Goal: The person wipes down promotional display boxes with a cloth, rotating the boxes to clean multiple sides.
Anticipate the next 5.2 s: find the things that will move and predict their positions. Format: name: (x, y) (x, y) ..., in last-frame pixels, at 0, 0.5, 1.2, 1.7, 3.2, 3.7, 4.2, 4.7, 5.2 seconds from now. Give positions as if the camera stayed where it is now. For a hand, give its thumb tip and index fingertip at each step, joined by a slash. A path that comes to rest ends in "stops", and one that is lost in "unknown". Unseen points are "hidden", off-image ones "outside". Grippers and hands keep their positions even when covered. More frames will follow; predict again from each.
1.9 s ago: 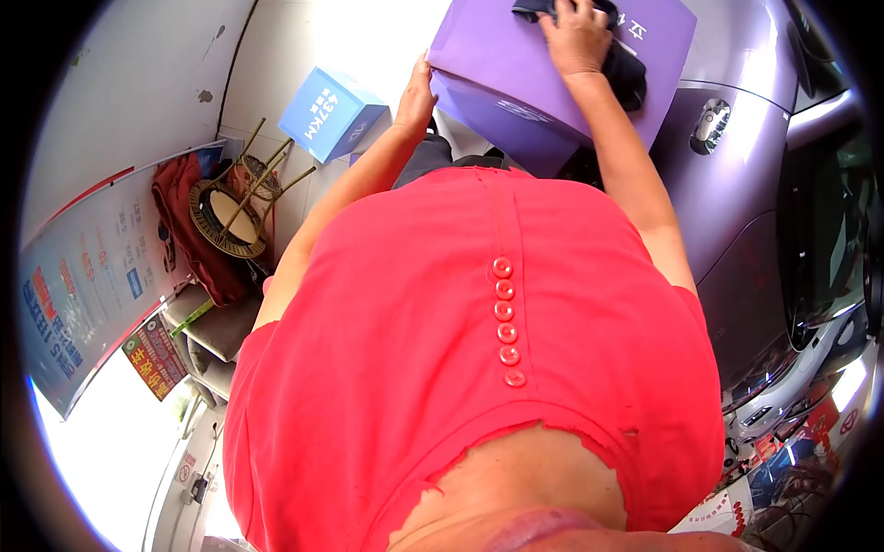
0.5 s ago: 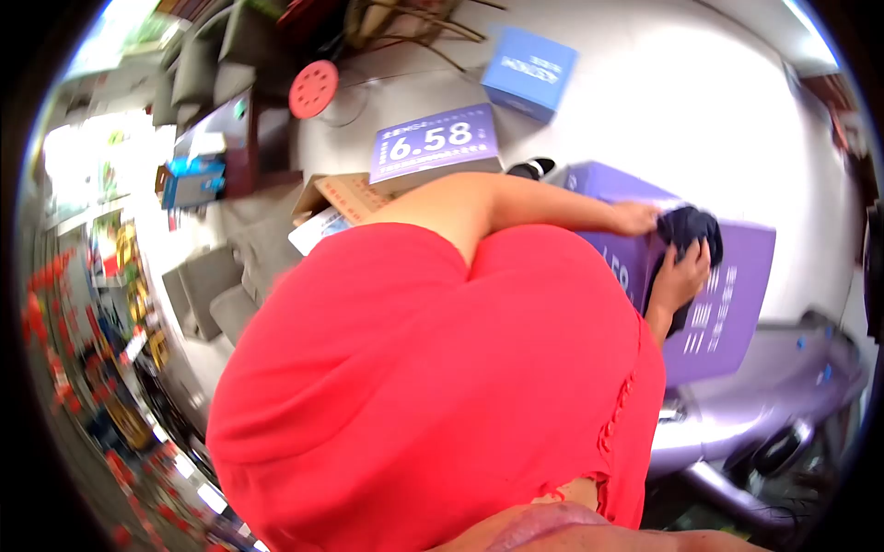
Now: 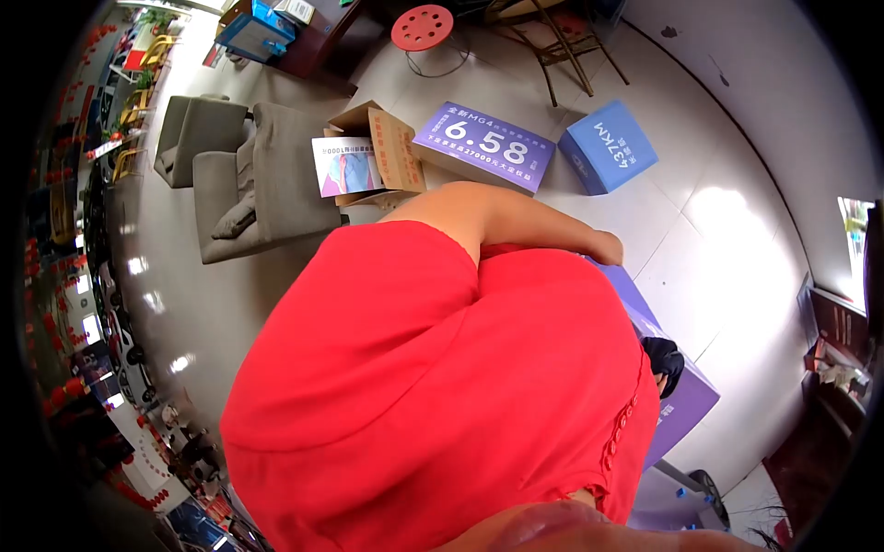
dark navy cloth: (663, 362) hidden hidden hidden (645, 380) (645, 380) (650, 393) (631, 466) (654, 388)
large purple display cube with white storage-space lettering: (674, 393) (674, 393) (674, 393) (674, 393) (674, 393) (674, 393) (674, 393) (644, 417) (644, 428)
left hand: (615, 269)/(610, 266) (572, 226)/(570, 230) (429, 246)/(426, 250) (344, 252)/(350, 256) (373, 200)/(380, 191) (482, 222)/(488, 211) (645, 325)/(665, 306) (639, 361)/(665, 345) (624, 357)/(654, 352)
right hand: (651, 362)/(666, 367) (665, 358)/(678, 361) (683, 345)/(694, 343) (551, 199)/(565, 185) (517, 255)/(543, 237) (622, 384)/(652, 409) (640, 389)/(656, 405) (656, 436)/(645, 463) (631, 385)/(653, 395)

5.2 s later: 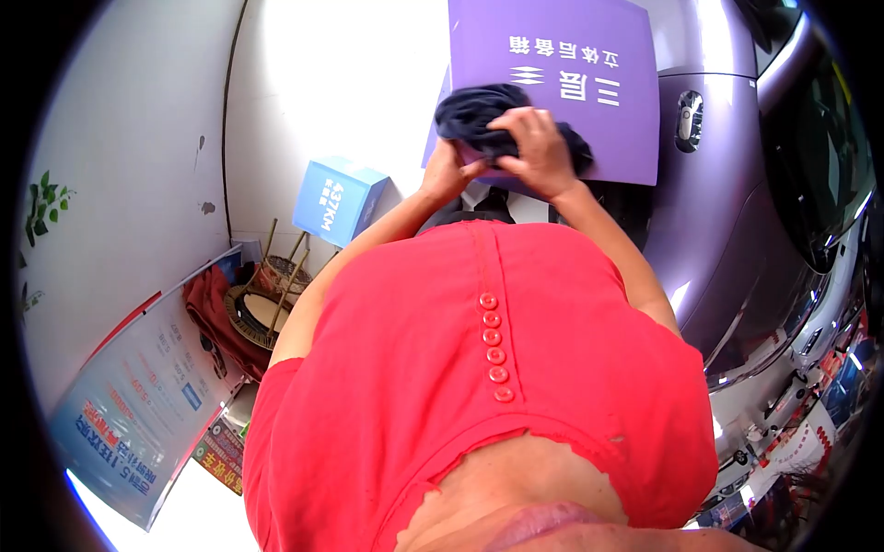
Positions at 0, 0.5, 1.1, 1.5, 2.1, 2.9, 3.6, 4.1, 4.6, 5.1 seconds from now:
dark navy cloth: (495, 121) (657, 116) (645, 107) (580, 172) (597, 84) (521, 73) (630, 124) (551, 160) (527, 100) (456, 4)
large purple display cube with white storage-space lettering: (555, 86) (556, 101) (517, 81) (538, 83) (534, 89) (548, 76) (540, 97) (551, 86) (545, 55) (531, 57)
left hand: (488, 164)/(461, 120) (455, 72)/(440, 66) (427, 89)/(418, 58) (442, 136)/(442, 126) (496, 145)/(470, 110) (487, 148)/(468, 119) (493, 139)/(468, 113) (483, 133)/(457, 110) (509, 181)/(534, 151) (524, 177)/(537, 147)
right hand: (509, 152)/(503, 121) (646, 70)/(651, 71) (630, 132)/(659, 112) (583, 194)/(600, 169) (582, 120)/(593, 101) (495, 101)/(495, 77) (585, 151)/(599, 136) (562, 179)/(567, 146) (549, 140)/(532, 116) outside

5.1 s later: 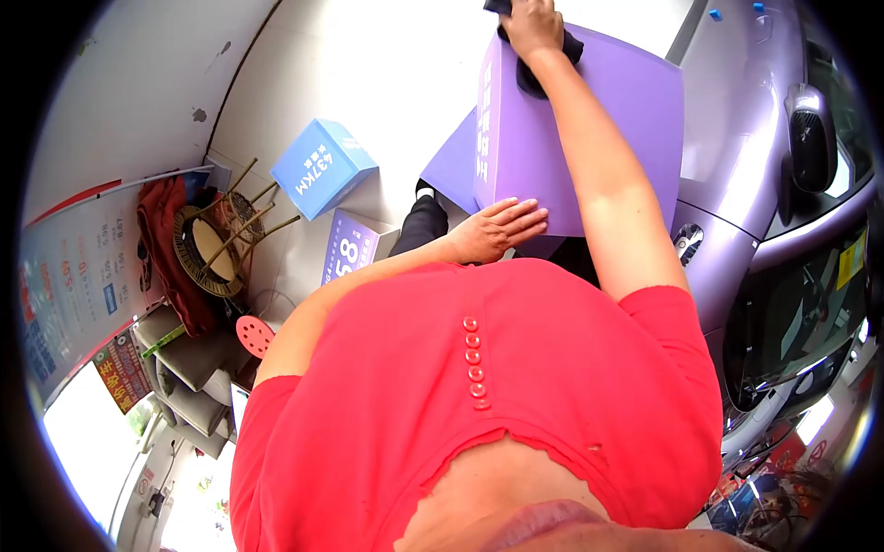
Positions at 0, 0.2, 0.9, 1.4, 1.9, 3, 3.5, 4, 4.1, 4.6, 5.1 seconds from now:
dark navy cloth: (541, 52) (536, 55) (549, 94) (565, 44) (638, 97) (668, 135) (675, 147) (605, 28) (554, 35) (607, 141) (611, 93)
large purple display cube with white storage-space lettering: (577, 135) (580, 135) (575, 124) (581, 126) (584, 121) (594, 130) stops
left hand: (517, 244)/(542, 223) (514, 246)/(544, 224) (529, 236)/(564, 208) (530, 233)/(567, 208) (529, 235)/(566, 210) (534, 228)/(574, 207) stops
right hand: (507, 16)/outside (511, 34)/(515, 6) (550, 123)/(549, 82) (563, 37)/(566, 9) (610, 106)/(612, 94) (658, 157)/(671, 136) (670, 138)/(688, 147) (566, 23)/(592, 15) (518, 36)/(542, 15) (632, 143)/(635, 127) (545, 89)/(561, 68)

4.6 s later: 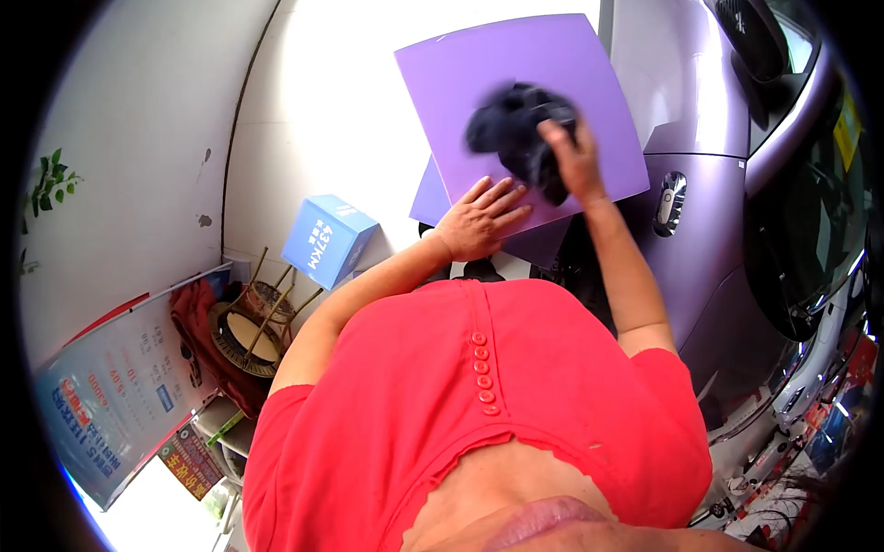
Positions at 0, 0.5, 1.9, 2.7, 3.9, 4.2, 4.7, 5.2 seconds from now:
dark navy cloth: (522, 132) (520, 83) (628, 104) (614, 120) (576, 257) (666, 203) (582, 148) (452, 169)
large purple display cube with white storage-space lettering: (522, 121) (523, 119) (519, 115) (513, 137) (519, 148) (516, 147) (520, 150) (538, 148)
left hand: (500, 240)/(525, 209) (499, 239)/(526, 206) (503, 236)/(531, 206) (481, 187)/(472, 150) (417, 207)/(413, 180) (413, 169)/(408, 161) (419, 163)/(424, 153) (419, 177)/(426, 171)
right hand: (543, 123)/(546, 106) (458, 109)/(464, 83) (616, 101)/(630, 84) (625, 84)/(640, 84) (599, 251)/(599, 238) (690, 218)/(691, 196) (567, 179)/(587, 148) (467, 193)/(460, 163)

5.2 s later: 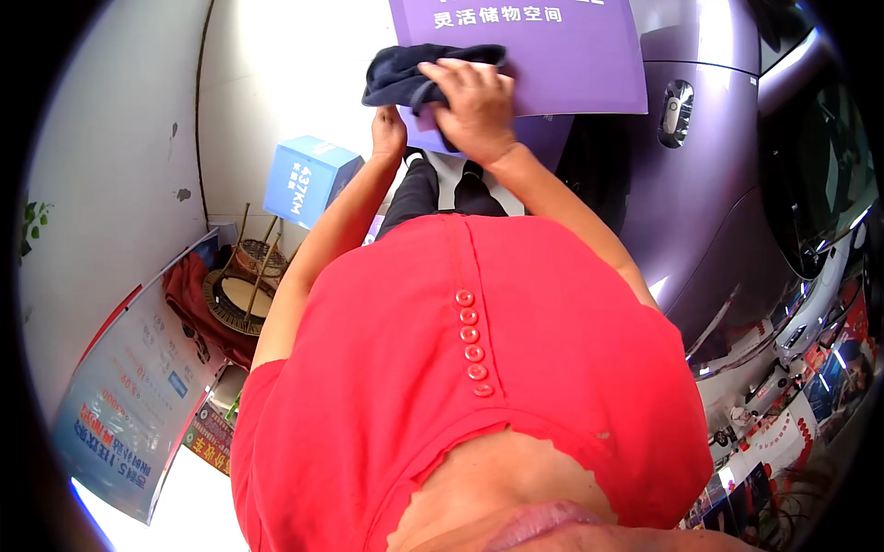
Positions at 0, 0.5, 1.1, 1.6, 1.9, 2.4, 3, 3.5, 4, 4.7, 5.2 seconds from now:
dark navy cloth: (421, 76) (485, 79) (607, 89) (587, 123) (621, 119) (429, 71) (600, 17) (404, 56) outside (466, 79) outside
large purple display cube with white storage-space lettering: (522, 52) (543, 60) (533, 64) (493, 75) (495, 70) (501, 71) (500, 61) (496, 45) stops
left hand: (388, 95)/(397, 89) (458, 114)/(434, 88) (449, 112)/(430, 84) (381, 128)/(372, 108) (440, 163)/(443, 127) (429, 174)/(448, 142) (429, 169)/(455, 137) (436, 164)/(471, 135) (444, 152)/(470, 125) stops
right hand: (442, 102)/(429, 68) (503, 99)/(511, 65) (626, 100)/(633, 74) (606, 136)/(624, 115) (635, 124)/(652, 107) (443, 102)/(437, 68) (600, 30)/(610, 10) (425, 72)/(397, 48) outside (491, 113)/(481, 78) outside

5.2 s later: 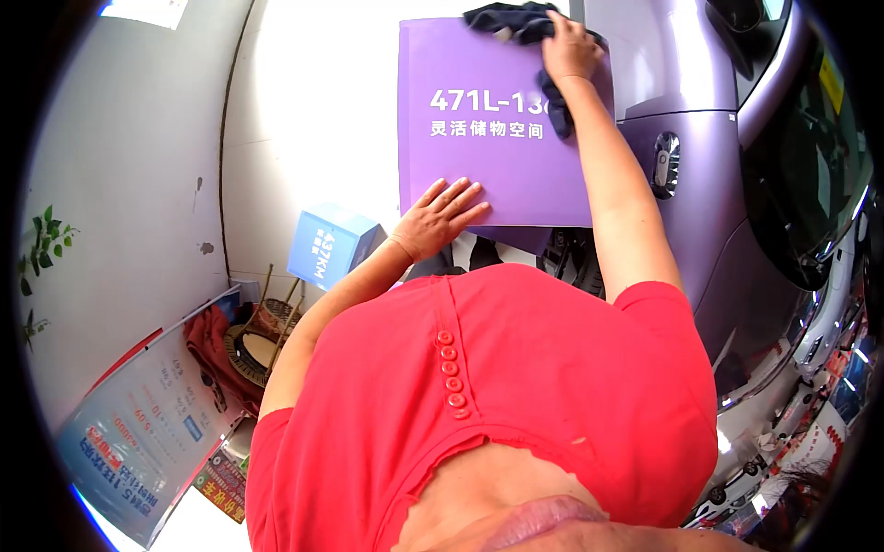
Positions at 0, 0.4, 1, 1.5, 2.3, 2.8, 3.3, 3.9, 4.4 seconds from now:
dark navy cloth: (536, 36) (583, 104) (553, 98) (418, 33) (550, 77) (406, 204) (598, 155) (456, 199) (621, 160)
large purple display cube with white storage-space lettering: (503, 124) (503, 123) (493, 123) (491, 121) (500, 150) (508, 160) (506, 175) (517, 157) (505, 141)
left hand: (460, 223)/(486, 202) (461, 224)/(485, 202) (456, 221)/(485, 203) (456, 224)/(485, 205) (425, 226)/(379, 188) (427, 227)/(411, 206) (408, 210)/(388, 181) (398, 203)/(395, 184) (391, 195)/(389, 175)
right hand: (550, 39)/(553, 16) (575, 121)/(591, 97) (542, 104)/(581, 79) (420, 37)/(410, 20) (546, 58)/(551, 39) (423, 215)/(408, 203) (608, 147)/(602, 129) (476, 203)/(468, 196) (626, 144)/(629, 139)

